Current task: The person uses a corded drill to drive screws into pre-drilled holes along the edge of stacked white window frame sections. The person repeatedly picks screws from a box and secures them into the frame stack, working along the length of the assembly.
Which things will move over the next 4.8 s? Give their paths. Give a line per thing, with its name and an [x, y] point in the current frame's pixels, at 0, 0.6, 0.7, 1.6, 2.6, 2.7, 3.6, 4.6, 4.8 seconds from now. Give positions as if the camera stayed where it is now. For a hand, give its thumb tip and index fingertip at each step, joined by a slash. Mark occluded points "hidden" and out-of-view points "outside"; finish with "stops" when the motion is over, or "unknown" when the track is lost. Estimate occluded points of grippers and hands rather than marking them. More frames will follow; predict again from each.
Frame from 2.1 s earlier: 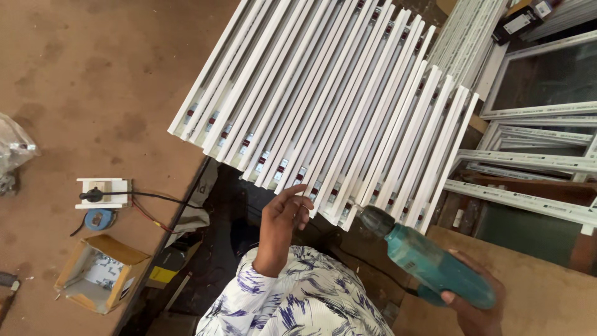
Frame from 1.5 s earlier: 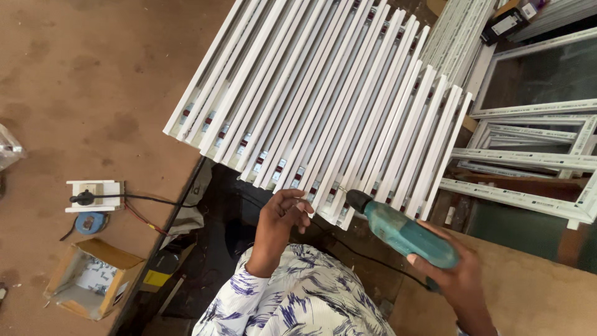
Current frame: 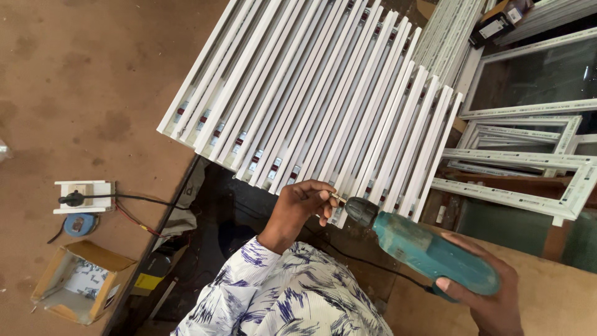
teal corded drill: [424, 252] [423, 224] [428, 221] [383, 193] [369, 189] [369, 188] [365, 183] [364, 175] [363, 175]
left hand: [326, 193]/[334, 194] [336, 183]/[331, 187] [340, 182]/[334, 185] [349, 177]/[353, 170] [335, 150]/[334, 160] [323, 151]/[327, 162] [296, 173]/[305, 161] [295, 179]/[305, 164] [294, 180]/[304, 165]
right hand: [442, 279]/[450, 238] [439, 253]/[441, 209] [443, 248]/[445, 206] [392, 218]/[388, 173] [377, 216]/[371, 173] [377, 214]/[371, 171] [374, 207]/[367, 169] [373, 197]/[367, 164] [373, 199]/[367, 166]

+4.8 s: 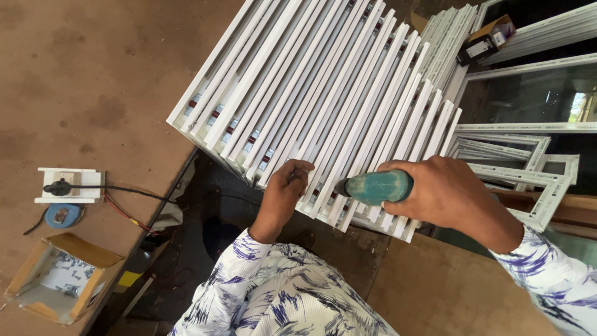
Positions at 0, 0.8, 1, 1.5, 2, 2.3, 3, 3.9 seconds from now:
teal corded drill: [375, 187] [386, 189] [385, 189] [379, 190] [381, 190] [383, 189] [379, 190] [388, 189]
right hand: [384, 210]/[378, 178] [394, 212]/[390, 174] [393, 212]/[388, 175] [390, 214]/[381, 175] [391, 215]/[384, 178] [393, 214]/[386, 176] [390, 213]/[382, 174] [400, 217]/[394, 175]

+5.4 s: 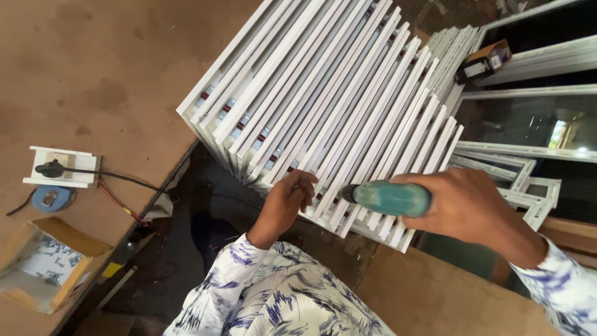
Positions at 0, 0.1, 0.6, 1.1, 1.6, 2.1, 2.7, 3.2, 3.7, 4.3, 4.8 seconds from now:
teal corded drill: [388, 198] [410, 200] [443, 257] [403, 268] [404, 265] [405, 266] [404, 267] [409, 239] [389, 225] [372, 222] [369, 218]
left hand: [303, 192]/[315, 182] [306, 191]/[314, 181] [313, 199]/[322, 199] [321, 208]/[327, 190] [323, 202]/[326, 199] [321, 214]/[327, 205] [325, 214]/[330, 211] [328, 211]/[332, 211] [327, 208]/[322, 206] [304, 178]/[314, 176] [289, 197]/[302, 182]
right hand: [403, 227]/[395, 184] [421, 229]/[418, 185] [457, 284]/[466, 248] [416, 295]/[424, 261] [418, 292]/[424, 258] [417, 293]/[425, 260] [417, 294]/[423, 260] [418, 266]/[422, 225] [396, 250]/[397, 209] [378, 248]/[376, 205] [381, 244]/[372, 204]

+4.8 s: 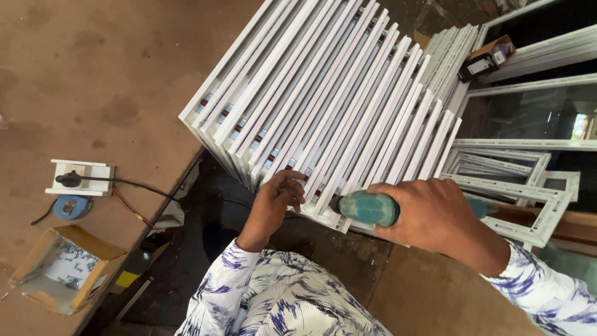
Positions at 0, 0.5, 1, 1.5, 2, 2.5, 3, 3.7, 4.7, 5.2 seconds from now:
teal corded drill: [366, 207] [403, 214] [413, 242] [372, 260] [374, 255] [378, 258] [402, 231] [372, 199] [358, 184] [355, 180]
small metal screw: hidden hidden hidden [302, 180] [312, 192] [316, 195] [329, 185] hidden hidden hidden
left hand: [290, 194]/[302, 179] [283, 203]/[293, 195] [265, 212]/[279, 209] [297, 182]/[305, 181] [311, 182]/[323, 195] [310, 185]/[320, 195] [328, 181]/[326, 184] [342, 170]/[315, 195] [291, 171]/[298, 158] [286, 176]/[294, 158]
right hand: [379, 232]/[368, 193] [413, 245]/[414, 199] [431, 258]/[437, 234] [382, 291]/[399, 263] [384, 283]/[399, 256] [386, 285]/[401, 257] [408, 256]/[425, 227] [369, 219]/[382, 186] [365, 208]/[362, 175] [361, 203]/[360, 171]

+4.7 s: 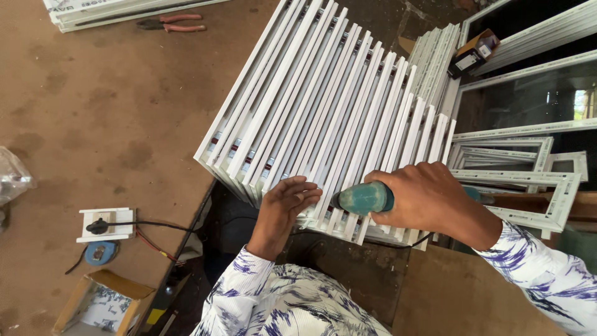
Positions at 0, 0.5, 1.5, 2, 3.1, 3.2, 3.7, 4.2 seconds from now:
teal corded drill: [364, 198] [361, 195] [359, 195] [390, 204] [410, 231] [409, 229] [382, 219] [372, 222]
small metal screw: hidden hidden [306, 195] [312, 196] [327, 205] [328, 208] hidden hidden
left hand: [300, 194]/[304, 180] [296, 199]/[301, 181] [303, 189]/[304, 193] [305, 197]/[311, 196] [322, 202]/[325, 205] [323, 207]/[325, 209] [329, 219]/[324, 221] [323, 203]/[328, 205]
right hand: [374, 220]/[367, 189] [370, 216]/[364, 186] [369, 217]/[362, 185] [403, 232]/[399, 191] [425, 256]/[431, 217] [421, 252]/[427, 213] [389, 240]/[390, 202] [380, 246]/[376, 206]

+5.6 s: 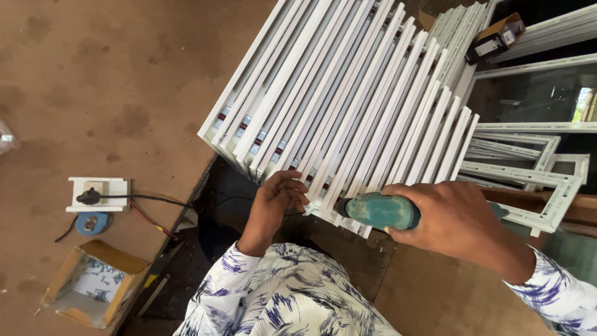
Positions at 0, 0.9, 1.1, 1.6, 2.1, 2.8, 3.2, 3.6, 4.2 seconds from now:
teal corded drill: [378, 211] [411, 238] [413, 241] [404, 242] [395, 238] [395, 201] [384, 190] [376, 189] [371, 189]
small metal screw: hidden hidden [300, 205] [306, 190] [318, 188] hidden hidden hidden hidden
left hand: [288, 196]/[299, 175] [297, 197]/[303, 193] [303, 203]/[310, 190] [305, 186]/[313, 197] [312, 178]/[320, 190] [336, 173]/[329, 173] [336, 174]/[330, 170] [331, 154]/[332, 159] [293, 164]/[299, 146]
right hand: [390, 236]/[382, 194] [429, 259]/[438, 234] [432, 263]/[438, 239] [422, 268]/[425, 235] [409, 265]/[419, 232] [402, 225]/[411, 184] [393, 216]/[391, 175] [382, 217]/[379, 175] [379, 217]/[373, 174]

